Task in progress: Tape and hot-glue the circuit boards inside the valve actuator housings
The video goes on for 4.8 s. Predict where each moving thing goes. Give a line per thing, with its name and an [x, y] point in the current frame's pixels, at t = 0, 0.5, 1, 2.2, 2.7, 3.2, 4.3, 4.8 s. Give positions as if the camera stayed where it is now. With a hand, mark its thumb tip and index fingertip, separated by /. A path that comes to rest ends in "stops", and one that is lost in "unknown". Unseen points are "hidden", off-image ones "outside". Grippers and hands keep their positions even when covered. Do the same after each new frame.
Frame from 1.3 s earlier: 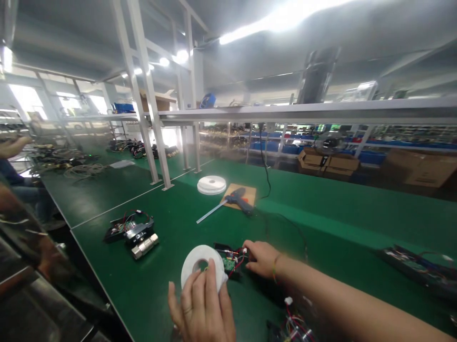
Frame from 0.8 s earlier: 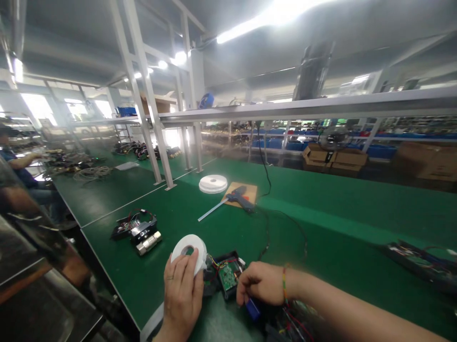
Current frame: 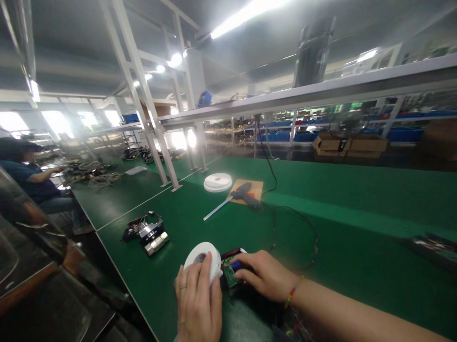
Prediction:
white foam tape roll with loose backing strip: [203, 264] [207, 261] [208, 261] [218, 259] [173, 262] stops
black valve actuator with open housing and circuit board: [225, 273] [229, 274] [231, 275] [197, 272] [212, 272] stops
left hand: [211, 281]/[211, 256] [216, 280]/[218, 253] [219, 274]/[220, 252] [228, 270]/[225, 246] [190, 266]/[167, 253] [189, 270]/[172, 254] stops
right hand: [235, 273]/[232, 274] [238, 271]/[237, 271] [240, 271]/[236, 270] [240, 264]/[240, 266] [242, 261]/[238, 263] [244, 272]/[237, 278] [244, 283]/[241, 284] [244, 284]/[243, 285]

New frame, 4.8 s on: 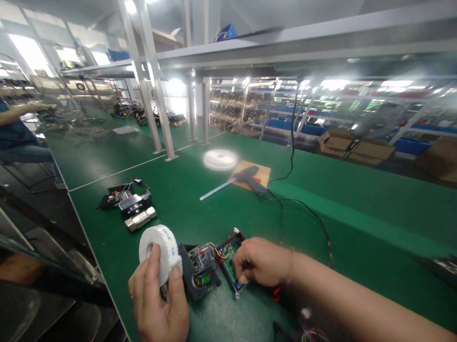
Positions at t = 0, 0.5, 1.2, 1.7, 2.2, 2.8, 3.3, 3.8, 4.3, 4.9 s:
white foam tape roll with loose backing strip: [159, 253] [124, 244] [108, 243] [109, 240] [93, 246] [105, 244] [147, 252] [137, 224] [138, 243] [165, 224]
black valve actuator with open housing and circuit board: [204, 265] [200, 267] hidden hidden hidden [252, 281] stops
black valve actuator with open housing and circuit board: [133, 204] [133, 204] [133, 204] [131, 201] [175, 236] [188, 254] [197, 253] [182, 232] [180, 233] [194, 236]
left hand: [176, 266]/[155, 244] [136, 249]/[114, 232] [123, 245]/[99, 235] [127, 244]/[96, 240] [126, 251]/[83, 250] [133, 248]/[97, 243] [167, 264]/[153, 249] [159, 231]/[150, 212] [158, 255]/[143, 240] [179, 240]/[173, 216]
right hand: [242, 283]/[241, 284] [224, 266]/[225, 263] [231, 321]/[208, 296] [142, 206]/[139, 196] [180, 255]/[188, 240] [229, 220]/[210, 215] [240, 249]/[232, 236] [220, 251]/[220, 232] [219, 264]/[199, 257] [209, 222]/[218, 226]

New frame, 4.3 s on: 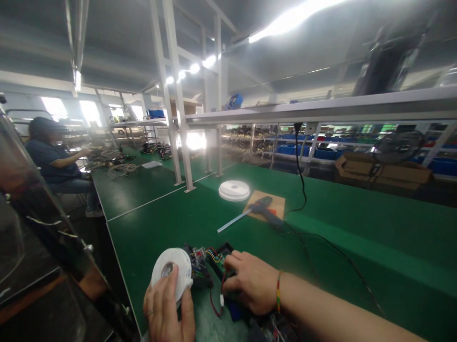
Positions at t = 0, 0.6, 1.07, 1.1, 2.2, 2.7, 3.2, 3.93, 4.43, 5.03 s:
white foam tape roll with loose backing strip: [172, 273] [195, 256] [200, 248] [198, 247] [214, 246] [213, 246] [214, 246] [183, 245] [164, 244] [164, 244]
black valve actuator with open housing and circuit board: [202, 266] [217, 270] [220, 266] [219, 266] [194, 260] [194, 259] [194, 259] [200, 264] stops
left hand: [184, 288]/[176, 270] [204, 272]/[201, 247] [210, 258]/[208, 239] [209, 257]/[207, 238] [221, 259]/[226, 239] stops
right hand: [241, 304]/[221, 295] [229, 256]/[238, 261] [227, 264]/[227, 264] [226, 266]/[225, 265] [240, 255]/[240, 254] [237, 258]/[237, 258] [235, 255]/[235, 258] [237, 250]/[242, 252] [240, 249]/[243, 252] [233, 270]/[232, 269]

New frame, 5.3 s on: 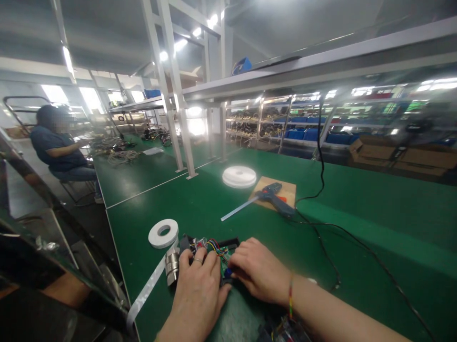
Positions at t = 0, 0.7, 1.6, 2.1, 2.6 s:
black valve actuator with open housing and circuit board: [199, 257] [199, 258] [205, 262] [227, 278] [250, 314]
left hand: [230, 281]/[223, 258] [231, 279]/[222, 261] [219, 267]/[217, 249] [230, 278]/[223, 256] [254, 334]/[266, 298]
right hand: [233, 275]/[231, 273] [234, 280]/[230, 281] [238, 282]/[233, 282] [264, 292]/[251, 289] unknown

